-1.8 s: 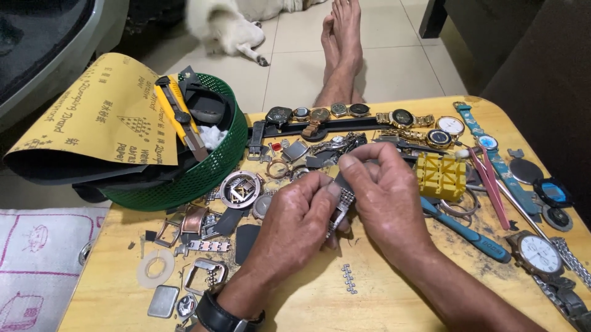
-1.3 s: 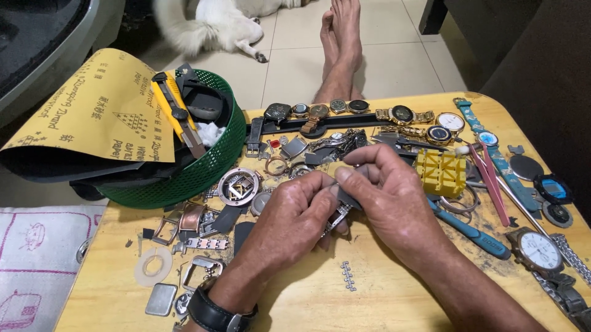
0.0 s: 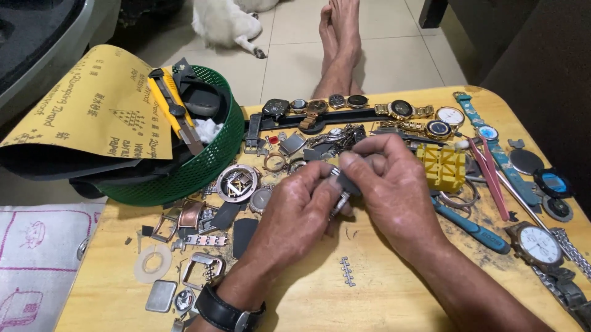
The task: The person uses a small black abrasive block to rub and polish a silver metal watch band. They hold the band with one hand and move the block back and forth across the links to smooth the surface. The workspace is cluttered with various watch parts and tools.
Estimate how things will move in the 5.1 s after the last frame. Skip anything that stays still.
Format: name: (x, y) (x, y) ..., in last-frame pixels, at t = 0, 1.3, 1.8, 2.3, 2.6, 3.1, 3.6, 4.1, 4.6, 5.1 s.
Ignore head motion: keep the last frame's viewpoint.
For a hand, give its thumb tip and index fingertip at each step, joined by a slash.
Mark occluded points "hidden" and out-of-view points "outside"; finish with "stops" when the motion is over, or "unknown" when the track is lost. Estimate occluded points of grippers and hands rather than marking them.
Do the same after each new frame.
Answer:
silver metal watch band with case: (339, 194) (342, 181) (340, 195) (333, 200) (331, 198) (331, 200) (343, 193) (333, 193) (332, 195) (339, 196)
small black abrasive pad: (348, 181) (356, 164) (338, 178) (337, 185) (336, 179) (337, 183) (347, 173) (342, 179) (339, 179) (343, 177)
left hand: (340, 181)/(351, 188) (343, 192)/(349, 193) (335, 192)/(346, 206) (333, 187)/(346, 191) (327, 184)/(344, 182) (333, 184)/(342, 183) stops
right hand: (349, 163)/(354, 150) (357, 156)/(357, 146) (338, 171)/(339, 165) (341, 175)/(337, 172) (342, 174)/(338, 161) (341, 175)/(339, 173) (350, 167)/(349, 162) (349, 170)/(348, 167) (347, 175)/(345, 167) (351, 171)/(349, 165)

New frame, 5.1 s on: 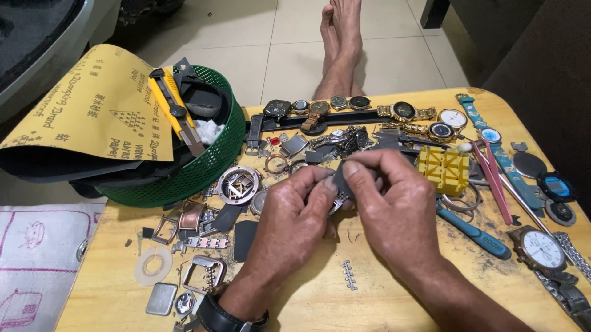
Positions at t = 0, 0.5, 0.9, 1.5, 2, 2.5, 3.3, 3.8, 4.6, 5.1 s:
left hand: (335, 189)/(347, 187) (334, 188)/(346, 189) (333, 184)/(343, 186) (333, 191)/(344, 186) (336, 188)/(345, 188) (332, 180)/(341, 182) (331, 186)/(341, 188) (341, 195)/(351, 203) (338, 187)/(350, 183) (338, 195)/(344, 199)

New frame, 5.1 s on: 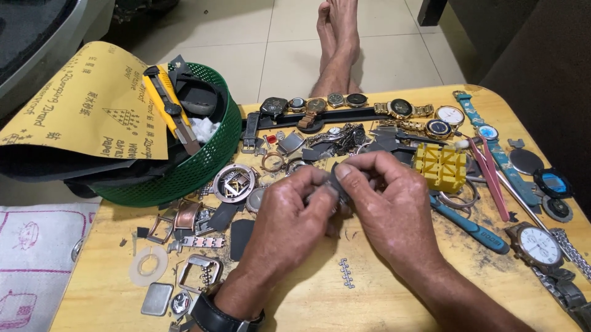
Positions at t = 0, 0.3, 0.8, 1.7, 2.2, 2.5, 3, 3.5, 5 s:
silver metal watch band with case: (340, 201) (329, 199) (330, 198) (348, 203) (346, 198) (342, 190) (328, 188) (333, 189) (327, 187)
small black abrasive pad: (339, 184) (338, 184) (339, 180) (340, 177) (341, 175) (345, 170) (340, 181) (342, 178) (338, 182)
left hand: (336, 194)/(342, 197) (326, 190)/(336, 192) (331, 189)/(341, 189) (344, 197)/(350, 210) (338, 194)/(348, 202) (336, 189)/(345, 192) (323, 181)/(336, 177) (330, 183)/(338, 186) (328, 182)/(339, 178)
right hand: (342, 179)/(341, 174) (345, 180)/(344, 176) (344, 176)/(343, 173) (345, 173)/(344, 169) (346, 169)/(348, 167) (350, 167)/(350, 161) (347, 173)/(345, 169) (348, 173)/(347, 167) (341, 176)/(342, 176)

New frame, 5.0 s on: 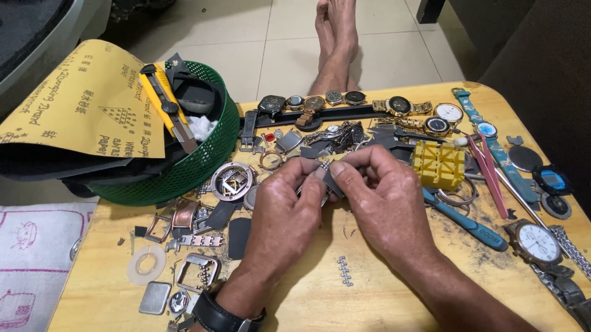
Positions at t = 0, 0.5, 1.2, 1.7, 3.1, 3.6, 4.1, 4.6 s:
silver metal watch band with case: (322, 185) (324, 186) (337, 191) (341, 188) (338, 185) (323, 184) (335, 189) (338, 188)
small black abrasive pad: (333, 180) (334, 180) (338, 173) (340, 167) (340, 167) (334, 181) (338, 173) (340, 171)
left hand: (323, 180)/(334, 176) (326, 181)/(337, 181) (333, 188)/(341, 188) (333, 191)/(344, 193) (330, 186)/(340, 185) (323, 179)/(336, 176) (328, 183)/(340, 183) (335, 187)/(345, 191)

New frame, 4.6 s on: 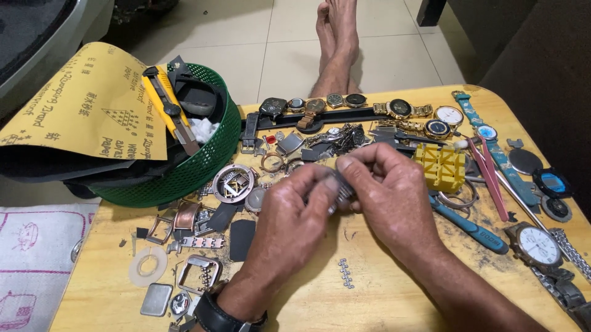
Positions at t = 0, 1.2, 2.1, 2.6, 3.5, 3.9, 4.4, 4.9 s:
silver metal watch band with case: (341, 189) (345, 189) (342, 211) (349, 193) (346, 188) (351, 197) (348, 184) (351, 194)
small black abrasive pad: (343, 172) (345, 167) (338, 176) (338, 177) (335, 183) (342, 175) (336, 182) (346, 168)
left hand: (337, 188)/(348, 192) (338, 191)/(349, 185) (333, 193)/(342, 195) (341, 198)/(346, 195) (334, 200)/(346, 185) (344, 200)/(347, 200) (340, 198)/(346, 189) (351, 205)/(350, 199)
right hand: (343, 169)/(344, 170) (347, 164)/(346, 164) (343, 168)/(351, 146) (345, 170)/(356, 144) (342, 174)/(356, 136) (352, 169)/(363, 142) (344, 172)/(357, 137) (354, 161)/(367, 140)

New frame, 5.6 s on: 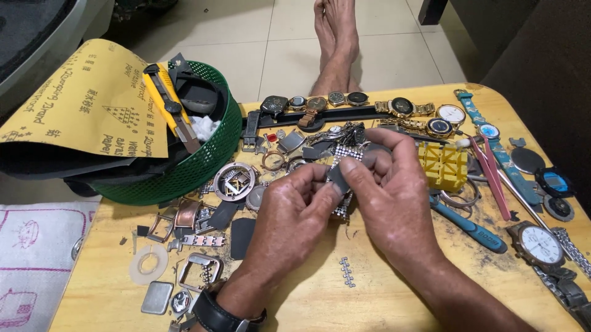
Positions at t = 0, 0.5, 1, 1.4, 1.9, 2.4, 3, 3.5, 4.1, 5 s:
silver metal watch band with case: (344, 184) (343, 189) (331, 172) (334, 178) (348, 182) (348, 180) (343, 189) (340, 189) (337, 185) (338, 174)
small black abrasive pad: (339, 176) (351, 163) (339, 180) (329, 180) (339, 180) (335, 182) (344, 167) (347, 166) (349, 170) (335, 176)
left hand: (340, 195)/(344, 185) (338, 189)/(347, 193) (334, 184)/(343, 178) (335, 189)/(343, 178) (339, 198)/(345, 192) (341, 195)/(349, 188) (342, 195)/(349, 196) (342, 198)/(348, 194) (338, 191)/(346, 190) (330, 187)/(339, 189)
right hand: (348, 169)/(367, 131) (358, 159)/(368, 136) (347, 171)/(358, 138) (335, 176)/(348, 143) (351, 173)/(354, 139) (346, 172)/(353, 140) (355, 162)/(367, 139) (357, 160)/(366, 141) (357, 167)/(351, 141) (345, 173)/(351, 139)

